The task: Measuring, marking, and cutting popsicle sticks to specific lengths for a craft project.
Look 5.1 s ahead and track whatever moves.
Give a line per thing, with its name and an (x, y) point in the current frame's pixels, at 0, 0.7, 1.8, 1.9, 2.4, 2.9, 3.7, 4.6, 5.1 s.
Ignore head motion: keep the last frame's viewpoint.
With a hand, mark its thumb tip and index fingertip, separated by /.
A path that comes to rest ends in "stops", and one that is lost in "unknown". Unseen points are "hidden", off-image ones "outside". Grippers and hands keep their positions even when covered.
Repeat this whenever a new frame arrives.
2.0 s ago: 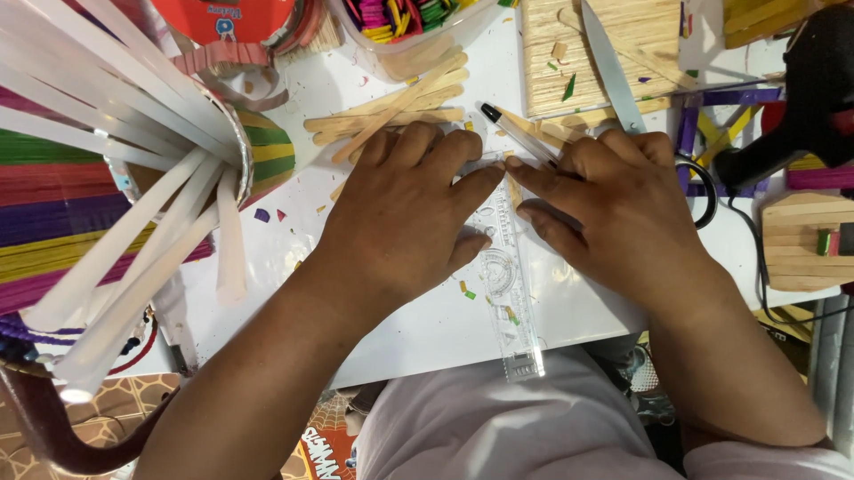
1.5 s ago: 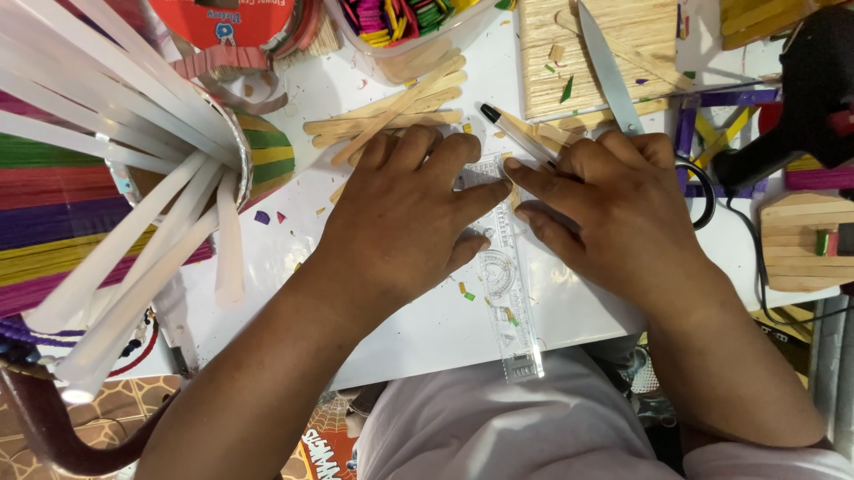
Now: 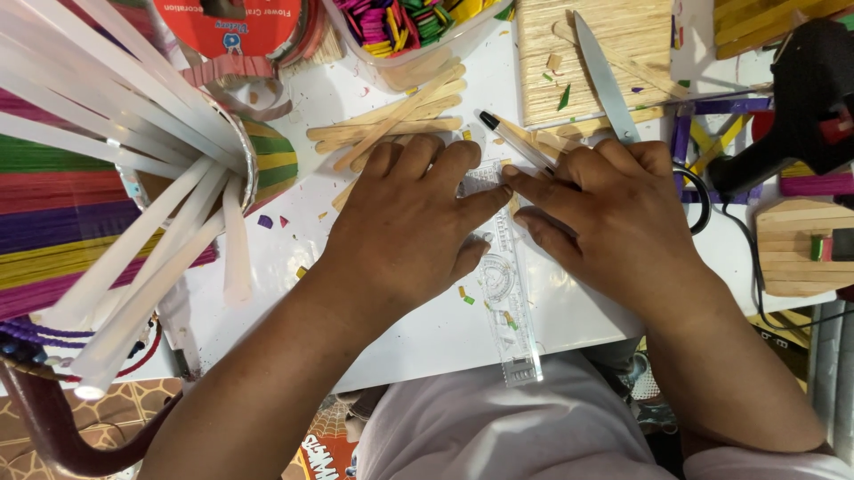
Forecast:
clear pen with black grip: (531, 153) (528, 150) (536, 156) (544, 162) (533, 146) (534, 148) (634, 203) (614, 213) (615, 214)
left hand: (474, 245)/(501, 192) (473, 245)/(497, 193) (488, 210)/(497, 192) (485, 201)/(490, 195) (466, 209)/(479, 205) (468, 202)/(472, 210) (481, 168)/(480, 202) (491, 175)/(481, 204) (487, 173)/(479, 205)
right hand: (517, 213)/(508, 178) (520, 212)/(514, 179) (542, 204)/(537, 178) (567, 181)/(568, 163) (522, 201)/(519, 174) (544, 193)/(533, 170) (573, 221)/(554, 215) (541, 225)/(540, 211) (542, 225)/(542, 211)

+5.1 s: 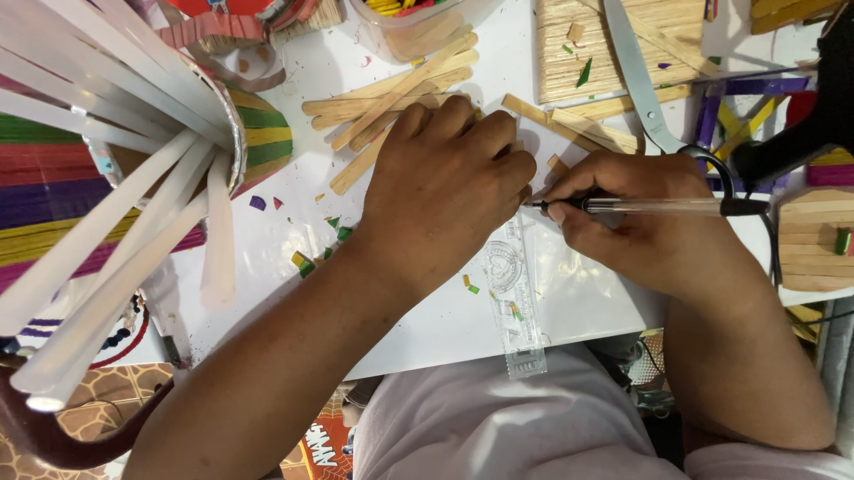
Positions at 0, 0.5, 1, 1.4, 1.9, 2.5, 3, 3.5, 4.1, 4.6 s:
clear pen with black grip: (647, 205) (693, 186) (604, 260) stops
black-handled scissors: (657, 127) (657, 127) (657, 127) (702, 162) (700, 224) (650, 264) (644, 250) (640, 248) (636, 246) (626, 239)
clear plastic ruler: (510, 265) (509, 266) (515, 271) (535, 315) stops
short popsicle stick piece: hidden hidden hidden hidden (548, 206) (567, 214) (544, 210) (538, 212) (544, 211) (548, 212)
left hand: (498, 156)/(489, 190) (517, 175)/(501, 173) (507, 157)/(505, 184) (538, 188)/(530, 191) (565, 214)/(575, 204) (585, 225)/(598, 206) (579, 220)/(589, 208) (569, 221)/(586, 206) (582, 218)/(584, 212) (586, 218)/(590, 210)
right hand: (556, 213)/(556, 198) (585, 207)/(597, 223) (648, 219)/(669, 233) (661, 213)/(698, 156) (675, 271)/(685, 201) (599, 328)/(646, 232) (584, 306)/(639, 222) stops

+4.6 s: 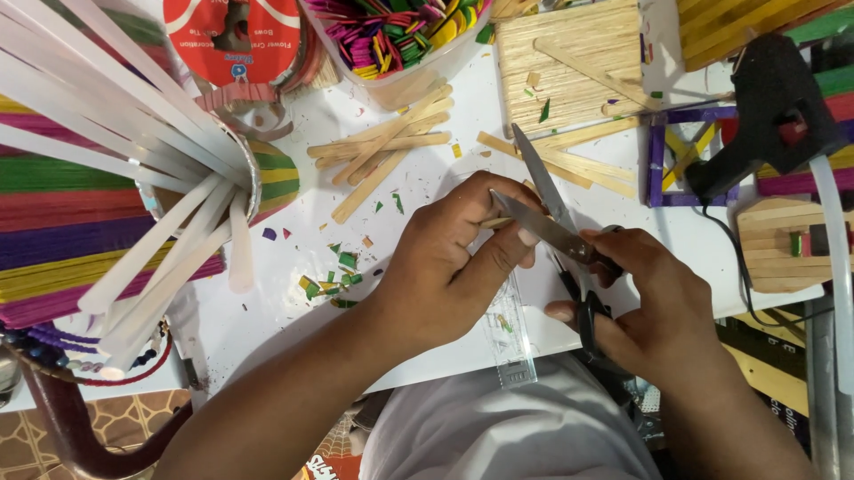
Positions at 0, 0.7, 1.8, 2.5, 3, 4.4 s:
black-handled scissors: (575, 245) (575, 247) (632, 175) (606, 132) stops
clear plastic ruler: (506, 312) (506, 312) (506, 312) (506, 312) (493, 279) (491, 276)
short popsicle stick piece: (499, 223) (500, 221) (494, 207) (528, 199) (515, 179) (496, 195)
left hand: (527, 225)/(534, 221) (527, 227)/(536, 216) (518, 211)/(543, 188) (523, 213)/(522, 222) (480, 239)/(470, 177) (476, 234)/(480, 188)
right hand: (554, 309)/(595, 232) (561, 314)/(592, 235) (621, 225)/(653, 175) (553, 212)/(531, 182) (522, 194)/(506, 140) (502, 214)/(494, 167)

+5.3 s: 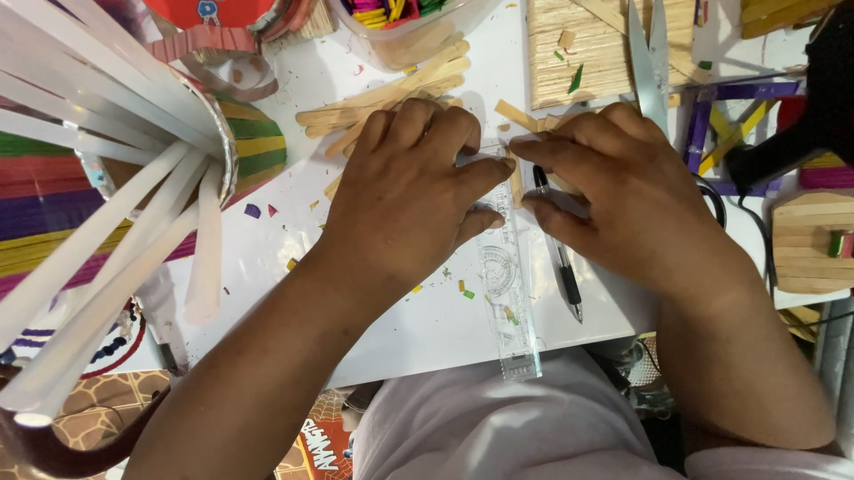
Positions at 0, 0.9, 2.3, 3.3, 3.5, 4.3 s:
short popsicle stick piece: (515, 181) (521, 178) (552, 175) (555, 197) (559, 194) (533, 160)
short popsicle stick piece: hidden (562, 178) (566, 171) (564, 216) (569, 214) (551, 182)
left hand: (493, 221)/(495, 174) (490, 224)/(482, 163) (537, 204)/(560, 134) (544, 206)/(564, 151) (544, 213)/(561, 153) (516, 167)/(509, 128)
right hand: (525, 201)/(518, 145) (524, 215)/(530, 146) (563, 190)/(574, 176) (566, 207)/(580, 182) (570, 199)/(585, 178) (544, 204)/(570, 181)

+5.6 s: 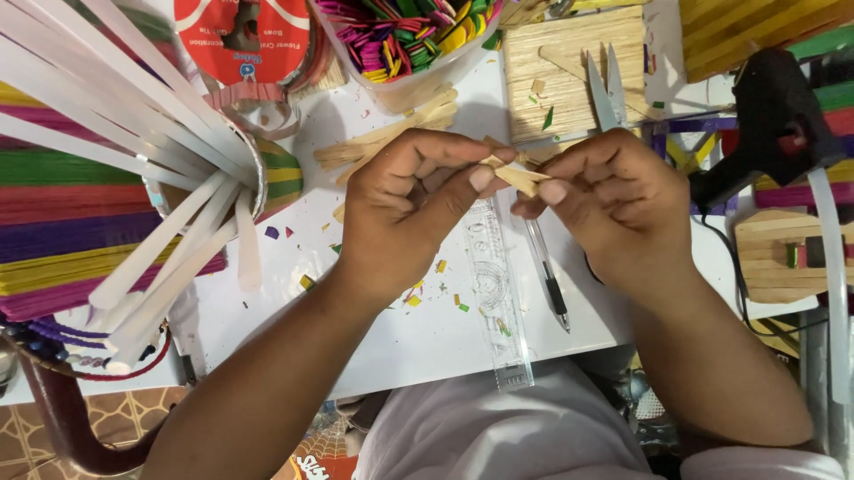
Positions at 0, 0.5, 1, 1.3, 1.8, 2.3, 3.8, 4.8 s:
short popsicle stick piece: (511, 177) (505, 192) (508, 202) (498, 195) (502, 193) (502, 194) (503, 179) (511, 180)
short popsicle stick piece: (531, 175) (666, 46) hidden hidden hidden hidden hidden hidden
long popsicle stick: hidden (567, 174) (567, 174) (567, 174) (554, 167) (565, 147) (534, 198) (551, 201)
left hand: (486, 180)/(481, 155) (486, 177)/(486, 165) (491, 184)/(485, 173) (483, 175)/(482, 166) (486, 175)/(485, 163) (488, 175)/(490, 159) (485, 171)/(480, 158) (491, 183)/(482, 172)
right hand: (546, 190)/(555, 179) (692, 60)/(704, 65) unknown

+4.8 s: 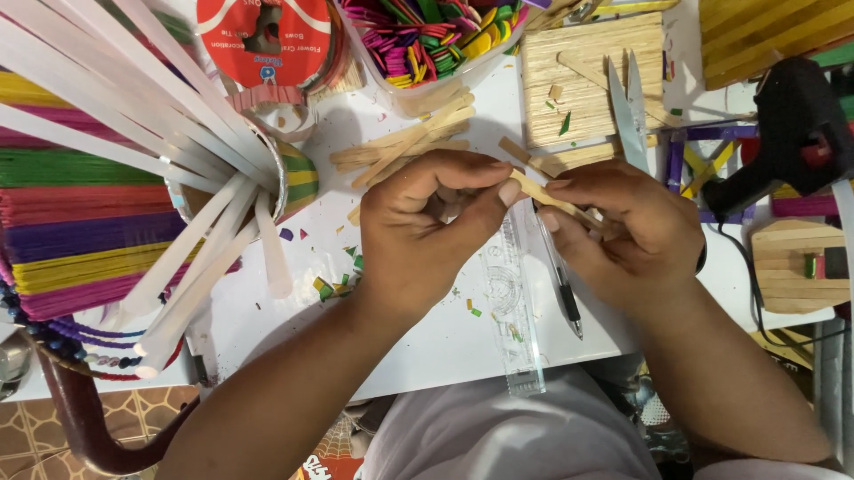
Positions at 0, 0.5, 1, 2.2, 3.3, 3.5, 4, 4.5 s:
black-handled scissors: (635, 155) (635, 155) (635, 155) (635, 155) (639, 181) (641, 188) (680, 253) (596, 272)
short popsicle stick piece: (531, 188) (531, 188) (547, 205) (547, 202) (540, 188) (531, 177) (535, 183) (545, 205)
long popsicle stick: (574, 211) (586, 211) (589, 208) (597, 207) (618, 166) (609, 152) (615, 150) (618, 172)
left hand: (512, 191)/(504, 180) (512, 192)/(501, 180) (534, 213)/(529, 200) (506, 197)/(534, 196) (521, 206)/(522, 183) (512, 199)/(513, 176) (510, 209)/(509, 184) (528, 224)/(525, 205)
right hand: (548, 215)/(559, 190) (556, 207)/(559, 194) (566, 220)/(570, 205) (551, 208)/(552, 203) (623, 264)/(661, 197) (637, 275)/(665, 201) (609, 329)/(635, 258) (601, 359)/(571, 279)

